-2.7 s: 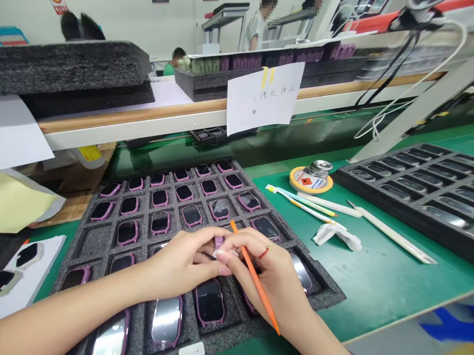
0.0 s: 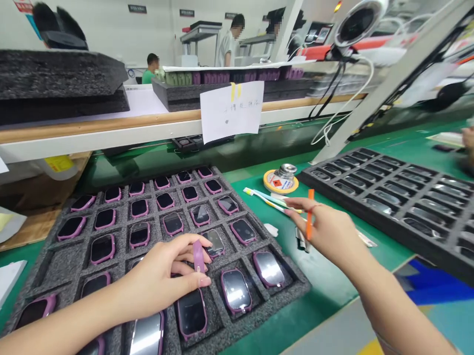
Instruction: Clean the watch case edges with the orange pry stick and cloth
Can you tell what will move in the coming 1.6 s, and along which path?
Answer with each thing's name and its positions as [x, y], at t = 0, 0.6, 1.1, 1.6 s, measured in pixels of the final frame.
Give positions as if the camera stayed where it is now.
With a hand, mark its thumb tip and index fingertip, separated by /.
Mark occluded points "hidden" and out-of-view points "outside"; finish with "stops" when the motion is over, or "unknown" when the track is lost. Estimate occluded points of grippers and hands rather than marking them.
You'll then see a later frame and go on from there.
purple watch case: [199, 257] [200, 262] [203, 268] [197, 262]
orange pry stick: [310, 215] [306, 243] [307, 259] hidden
white and yellow toothbrush: [273, 199] [258, 219] [246, 239] hidden
left hand: [209, 279]/[211, 250] [211, 289]/[211, 255] [214, 295]/[214, 265] [206, 290]/[211, 258]
right hand: [289, 210]/[285, 205] [282, 232]/[265, 220] [287, 267]/[258, 247] unknown

